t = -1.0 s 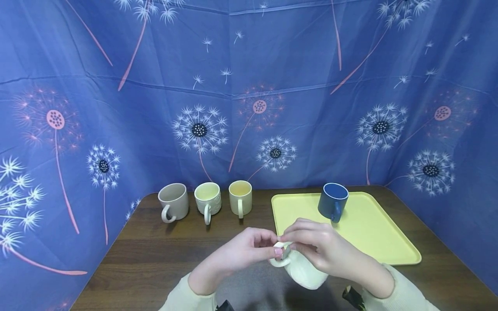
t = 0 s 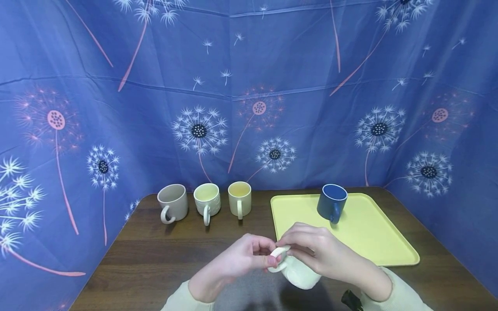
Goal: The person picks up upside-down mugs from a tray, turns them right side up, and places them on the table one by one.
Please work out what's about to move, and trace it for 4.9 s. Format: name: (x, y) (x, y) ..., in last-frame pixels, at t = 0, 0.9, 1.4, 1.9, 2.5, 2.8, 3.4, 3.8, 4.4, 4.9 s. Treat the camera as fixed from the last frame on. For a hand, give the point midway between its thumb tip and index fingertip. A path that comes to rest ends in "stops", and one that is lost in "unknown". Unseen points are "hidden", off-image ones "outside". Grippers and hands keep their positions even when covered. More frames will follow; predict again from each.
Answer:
white embossed mug: (300, 269) (291, 248) (277, 234) (261, 225) (250, 225) (246, 226) (240, 230) (240, 232) stops
left hand: (285, 265) (272, 262) (263, 255) (255, 252) (251, 252) (249, 251) (247, 252) (248, 257) (247, 261) (249, 268)
right hand: (287, 253) (312, 215) (327, 203) (337, 206) (344, 210) (344, 212) (345, 215) (345, 215) (344, 217) (343, 219)

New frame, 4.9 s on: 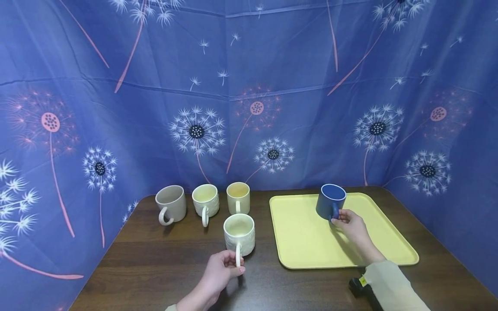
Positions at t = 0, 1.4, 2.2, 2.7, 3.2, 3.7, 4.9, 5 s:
dark blue mug: (331, 202) (331, 202) (330, 204) (330, 207) (327, 212) (323, 212) (308, 222) (306, 223)
left hand: (248, 269) (249, 272) (243, 272) (240, 265) (240, 256) (241, 251) (248, 232) (249, 230)
right hand: (342, 219) (341, 219) (340, 214) (341, 214) (339, 212) (336, 209) (324, 215) (322, 216)

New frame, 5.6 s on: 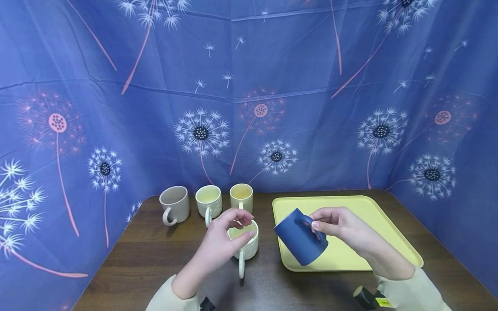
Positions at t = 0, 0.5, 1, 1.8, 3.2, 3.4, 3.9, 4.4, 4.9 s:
dark blue mug: (300, 238) (293, 246) (290, 255) (291, 262) (282, 254) (281, 253) (279, 250) stops
left hand: (257, 228) (266, 230) (279, 234) (293, 243) (281, 236) (278, 235) stops
right hand: (316, 228) (306, 234) (300, 242) (299, 246) (293, 234) stops

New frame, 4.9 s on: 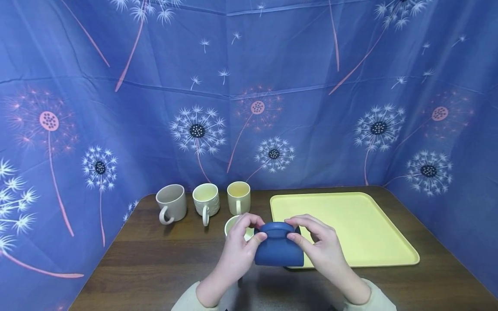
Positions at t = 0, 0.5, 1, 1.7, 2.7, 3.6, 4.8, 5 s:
dark blue mug: (279, 246) (284, 247) (290, 252) (291, 260) (292, 265) (279, 249) (237, 221) (227, 219)
left hand: (272, 231) (272, 234) (275, 239) (280, 251) (281, 262) (267, 256) (225, 241) (218, 241)
right hand: (292, 231) (293, 230) (291, 234) (287, 244) (285, 252) (294, 233) (309, 237) (309, 238)

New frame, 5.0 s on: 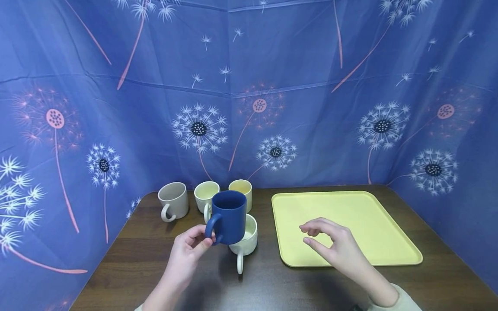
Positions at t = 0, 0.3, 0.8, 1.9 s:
dark blue mug: (228, 217) (215, 216) (200, 219) (202, 232)
left hand: (218, 239) (207, 239) (197, 242) (204, 257)

